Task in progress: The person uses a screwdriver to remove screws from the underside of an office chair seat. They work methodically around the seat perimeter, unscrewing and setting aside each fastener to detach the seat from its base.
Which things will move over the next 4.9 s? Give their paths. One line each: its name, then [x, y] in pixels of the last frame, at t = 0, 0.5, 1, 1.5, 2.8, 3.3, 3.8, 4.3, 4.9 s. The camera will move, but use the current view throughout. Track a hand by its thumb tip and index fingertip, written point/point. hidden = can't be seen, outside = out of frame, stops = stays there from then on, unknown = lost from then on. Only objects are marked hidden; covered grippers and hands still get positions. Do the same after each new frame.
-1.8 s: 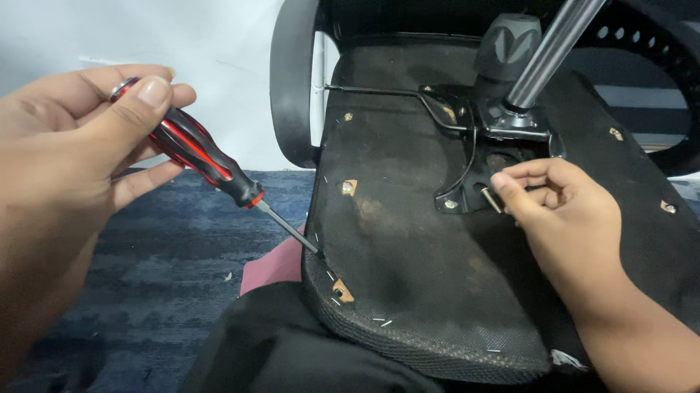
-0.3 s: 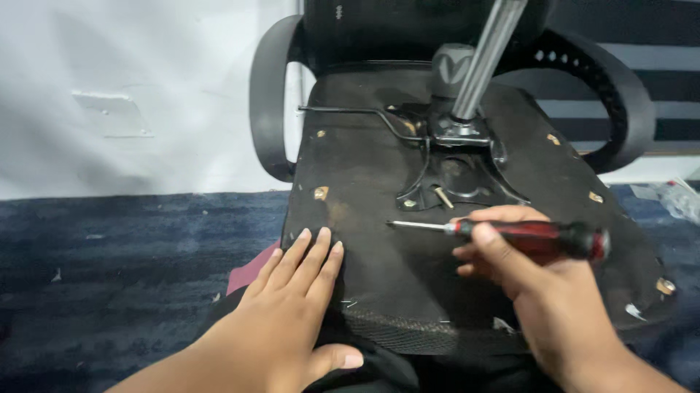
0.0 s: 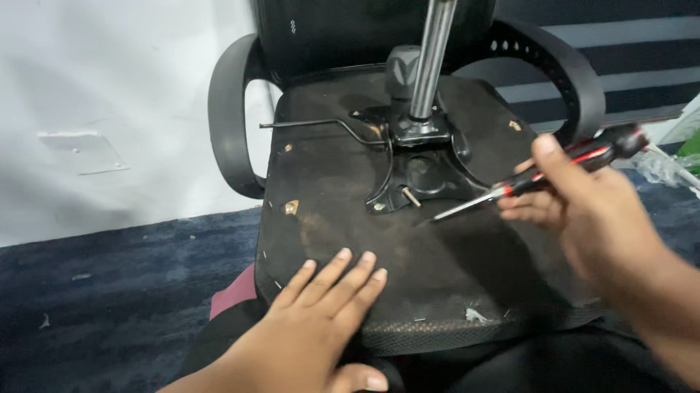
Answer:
red and black screwdriver: [541, 177] outside outside outside outside outside outside outside outside
silver screw: [631, 276] [631, 276] [631, 276] [631, 276] [631, 276] [634, 276] [663, 268] [663, 271] [648, 279]
left hand: [381, 383]/[372, 275] outside/[506, 291] [608, 367]/[586, 264] [601, 333]/[630, 270] [604, 331]/[627, 271] [605, 331]/[635, 268] [601, 336]/[625, 269] [605, 333]/[605, 254] [608, 333]/[609, 256]
right hand: [545, 143]/[526, 173] outside outside outside outside outside outside outside outside

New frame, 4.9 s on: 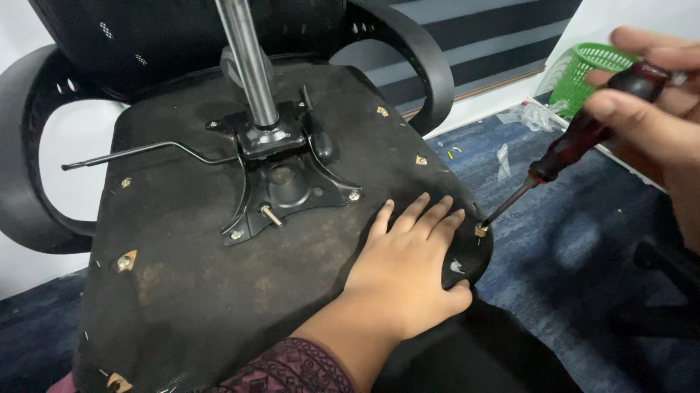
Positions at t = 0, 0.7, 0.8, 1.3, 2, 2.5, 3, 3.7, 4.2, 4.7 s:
left hand: [464, 287]/[457, 211] [459, 288]/[473, 226] [459, 288]/[473, 225] [459, 289]/[471, 228] [458, 292]/[470, 231] [456, 294]/[468, 233] stops
right hand: [593, 111]/[627, 52] [626, 81]/[632, 69] [633, 81]/[626, 65] [640, 90]/[641, 66] [632, 86]/[627, 73] [642, 97]/[624, 78] [627, 95]/[633, 73] [628, 95]/[629, 69] [635, 99]/[645, 56] [626, 109]/[646, 62]

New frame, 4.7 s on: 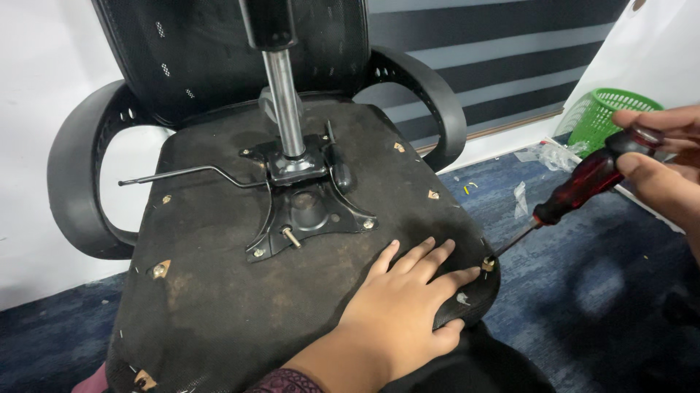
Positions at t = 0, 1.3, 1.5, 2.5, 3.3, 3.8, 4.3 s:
red and black screwdriver: [569, 196] [588, 186] [589, 186] [599, 181] [627, 174] [628, 174] [621, 174]
silver screw: [489, 262] [505, 253] [506, 254] [523, 246] hidden hidden [524, 244]
left hand: [457, 329]/[473, 272] [456, 323]/[477, 266] [457, 324]/[478, 266] [506, 254]/[505, 244] [503, 248]/[478, 233] [519, 257]/[484, 239] [507, 257]/[491, 247]
right hand: [624, 161]/[642, 120] [661, 126]/[685, 112] [669, 122]/[688, 114] [619, 163]/[652, 104] [671, 140]/outside [668, 142]/[698, 103] [670, 139]/[698, 103]

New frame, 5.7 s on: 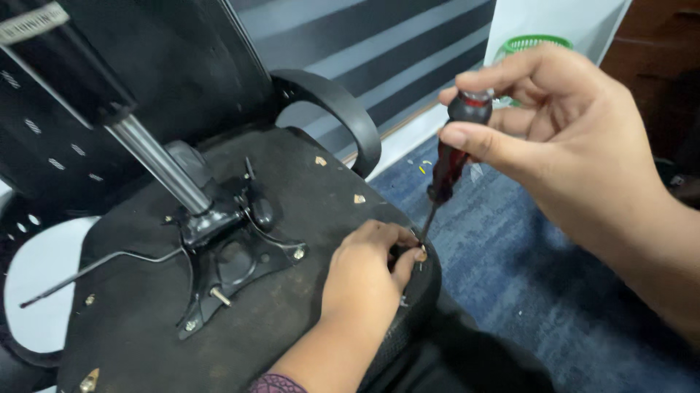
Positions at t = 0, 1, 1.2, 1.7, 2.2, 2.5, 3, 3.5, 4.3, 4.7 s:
red and black screwdriver: [446, 171] [446, 176] [445, 170] [434, 176] [439, 175] [446, 167] [438, 170] [435, 176] stops
right hand: [459, 130]/[461, 87] [465, 128]/[464, 104] [472, 124]/[463, 97] [461, 122]/[453, 107] [454, 110]/[460, 92] [477, 106]/[473, 87] [471, 107]/[474, 84] [447, 118]/[454, 89] [446, 115]/[455, 87] [444, 118]/[452, 96]

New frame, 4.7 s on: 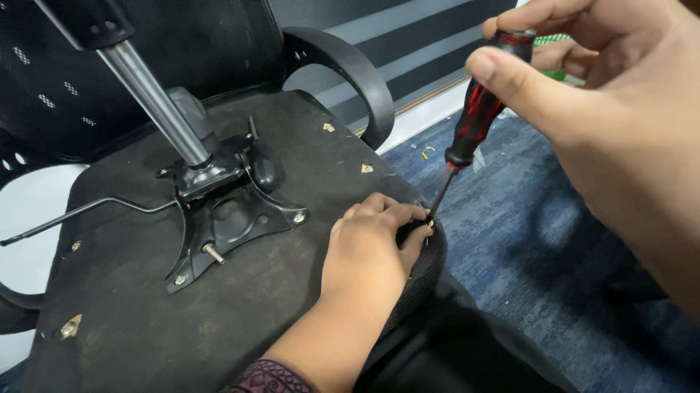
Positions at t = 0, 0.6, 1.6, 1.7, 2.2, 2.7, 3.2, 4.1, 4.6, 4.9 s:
red and black screwdriver: [470, 131] [480, 134] [469, 135] [471, 136] [474, 130] [476, 130] [482, 131] [471, 134] [470, 144] [482, 142]
right hand: [494, 60]/[507, 34] [504, 42]/[517, 27] [510, 42]/[503, 25] [494, 52]/[504, 27] [496, 46]/[510, 19] [525, 32]/[521, 20] [517, 35]/[538, 6] [492, 71]/[502, 52] [499, 81]/[515, 62] [492, 96]/[532, 65]

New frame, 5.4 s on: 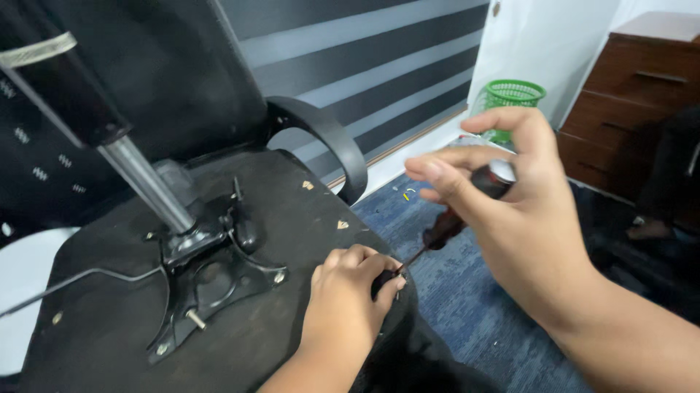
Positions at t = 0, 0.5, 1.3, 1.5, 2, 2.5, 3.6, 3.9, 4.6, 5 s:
red and black screwdriver: [451, 222] [431, 208] [410, 206] [421, 197] [443, 176] [451, 190] [433, 219] [434, 218] [434, 224] [434, 225]
left hand: [402, 284]/[394, 269] [400, 285]/[393, 268] [399, 283]/[393, 268] [400, 281]/[388, 268] [405, 282]/[400, 273] [421, 294]/[389, 279] [413, 271]/[388, 274] [402, 293]/[401, 265] [395, 293]/[409, 272] [404, 291]/[393, 283]
right hand: [434, 165]/[467, 131] [436, 155]/[461, 143] [408, 197]/[430, 121] [428, 180]/[445, 122] [471, 141]/[505, 90] [495, 159]/[490, 166] [475, 198]/[464, 221] [477, 196]/[467, 221] [476, 202]/[462, 227] [477, 201]/[463, 227]

